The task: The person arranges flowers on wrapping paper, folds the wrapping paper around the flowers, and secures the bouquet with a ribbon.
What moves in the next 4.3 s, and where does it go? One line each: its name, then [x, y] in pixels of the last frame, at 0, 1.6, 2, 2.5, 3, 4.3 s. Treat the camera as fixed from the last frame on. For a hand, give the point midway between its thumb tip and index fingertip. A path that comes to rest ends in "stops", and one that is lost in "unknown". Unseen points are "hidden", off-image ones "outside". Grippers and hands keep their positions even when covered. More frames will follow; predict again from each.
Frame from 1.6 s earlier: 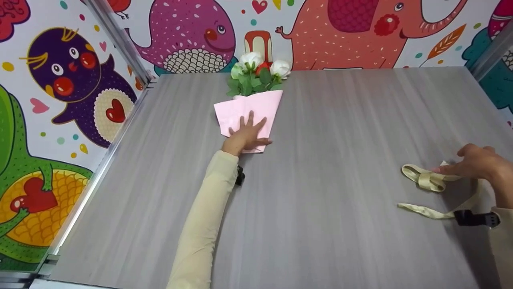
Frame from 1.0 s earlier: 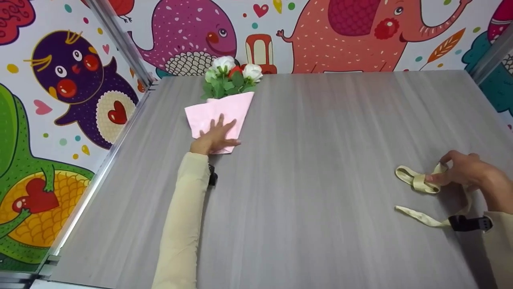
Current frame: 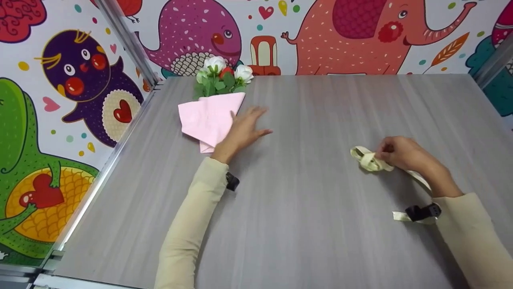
pale gold satin ribbon: [383, 165] [315, 149] [315, 161] [312, 160] [306, 119] [299, 157]
left hand: [269, 123] [274, 101] [301, 111] [260, 98] [202, 89] [170, 146]

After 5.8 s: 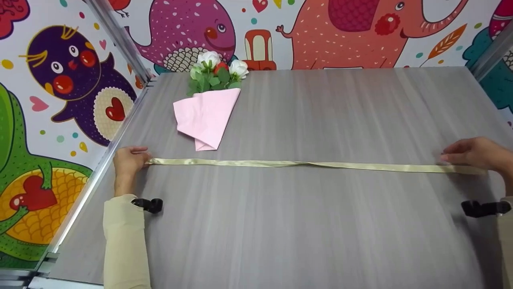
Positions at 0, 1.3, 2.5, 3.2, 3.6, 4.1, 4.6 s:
rose bouquet in pink wrapping paper: [209, 101] [209, 101] [209, 102] [216, 102] [217, 102] [222, 103] [224, 103]
left hand: [148, 154] [190, 131] [197, 131] [211, 137] [212, 135] [211, 123] [218, 121]

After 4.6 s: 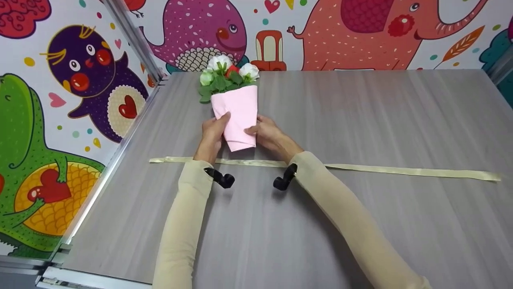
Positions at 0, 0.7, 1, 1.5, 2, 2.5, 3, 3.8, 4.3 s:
rose bouquet in pink wrapping paper: [235, 102] [248, 88] [270, 79] [299, 84] [313, 96] [322, 118] [320, 140] [317, 145] [319, 145]
left hand: [228, 120] [243, 114] [258, 113] [285, 121] [299, 123] [307, 134] [304, 148] [291, 149] [291, 153]
right hand: [244, 128] [261, 113] [279, 96] [304, 101] [321, 110] [330, 127] [327, 145] [326, 154] [340, 151]

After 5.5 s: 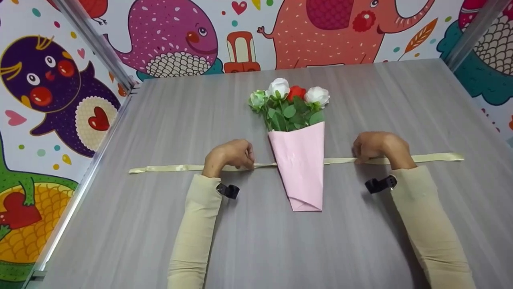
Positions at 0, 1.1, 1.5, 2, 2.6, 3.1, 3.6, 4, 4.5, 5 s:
pale gold satin ribbon: [273, 165] [325, 146] [327, 148] [321, 140] [300, 142] [295, 147] [295, 148] [288, 142] [291, 146] [293, 141]
left hand: [251, 170] [236, 151] [248, 137] [271, 135] [287, 139] [291, 143] [290, 141] [284, 140] [289, 138] [283, 141]
right hand: [358, 166] [355, 120] [345, 116] [316, 131] [300, 142] [291, 147] [289, 146] [297, 141] [294, 148] [306, 139]

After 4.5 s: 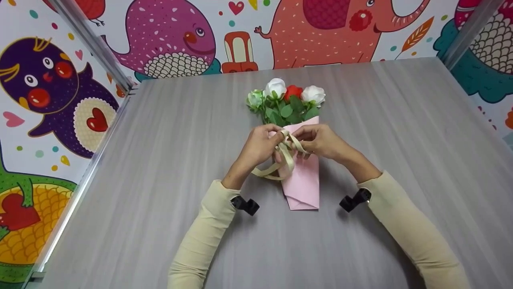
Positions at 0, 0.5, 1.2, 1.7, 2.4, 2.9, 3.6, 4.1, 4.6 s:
rose bouquet in pink wrapping paper: [294, 141] [294, 141] [294, 141] [294, 141] [291, 135] [292, 132] stops
pale gold satin ribbon: [289, 145] [290, 140] [294, 134] [293, 142] [293, 146] stops
left hand: [286, 137] [281, 140] [270, 137] [252, 144] [233, 152] [218, 155] [211, 157] [233, 142] [259, 152]
right hand: [292, 147] [303, 138] [327, 134] [345, 140] [356, 145] [366, 146] [363, 145] [346, 137] [316, 150]

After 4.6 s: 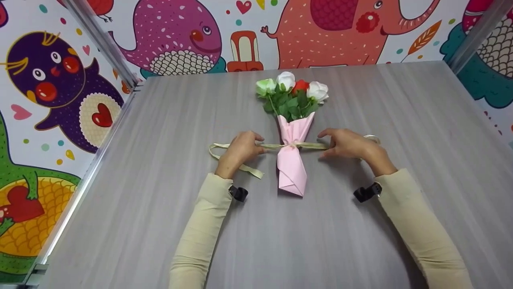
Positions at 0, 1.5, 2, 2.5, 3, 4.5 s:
pale gold satin ribbon: [293, 145] [293, 143] [293, 144] [290, 141] [289, 137] [278, 129]
left hand: [263, 151] [279, 134] [283, 136] [282, 137] [283, 144] [275, 133]
right hand: [320, 151] [306, 133] [301, 133] [289, 117] [275, 107] [278, 138]

